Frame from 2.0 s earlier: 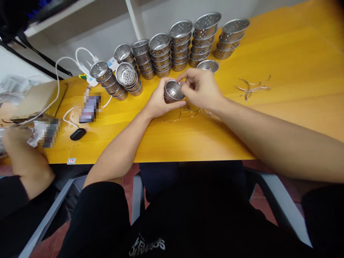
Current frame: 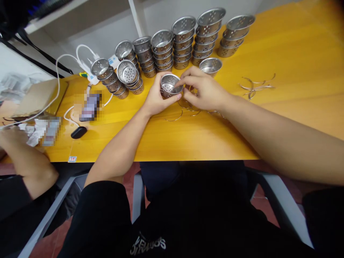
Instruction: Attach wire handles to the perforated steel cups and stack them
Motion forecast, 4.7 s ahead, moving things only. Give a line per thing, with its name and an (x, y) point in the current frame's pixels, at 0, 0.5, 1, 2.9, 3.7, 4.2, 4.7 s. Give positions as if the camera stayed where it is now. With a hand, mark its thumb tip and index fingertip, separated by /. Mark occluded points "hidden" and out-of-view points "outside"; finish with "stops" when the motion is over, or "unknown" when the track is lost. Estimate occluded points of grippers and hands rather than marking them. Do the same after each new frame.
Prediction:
perforated steel cup: (170, 86) (171, 87) (160, 83) (165, 91) (164, 92) (163, 92) (160, 91)
perforated steel cup: (210, 67) (210, 67) (208, 68) (171, 81) (170, 81) (170, 81) (167, 81)
curved wire handle: hidden hidden hidden hidden (190, 79) (194, 71) (194, 69)
left hand: (181, 96)/(171, 75) (179, 101)/(173, 76) (168, 88)/(155, 74) (175, 95)/(169, 69) (174, 92)/(167, 69) (174, 91)/(168, 67) (175, 93)/(166, 69)
right hand: (173, 98)/(172, 90) (173, 102)/(170, 93) (202, 68)/(198, 64) unknown

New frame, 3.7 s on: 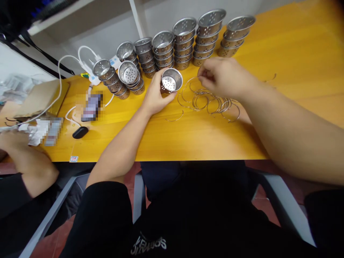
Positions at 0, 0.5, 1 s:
curved wire handle: (191, 80) (195, 71) (195, 69)
right hand: (202, 79)/(196, 81) (197, 75)/(192, 76) (188, 69)/(185, 68)

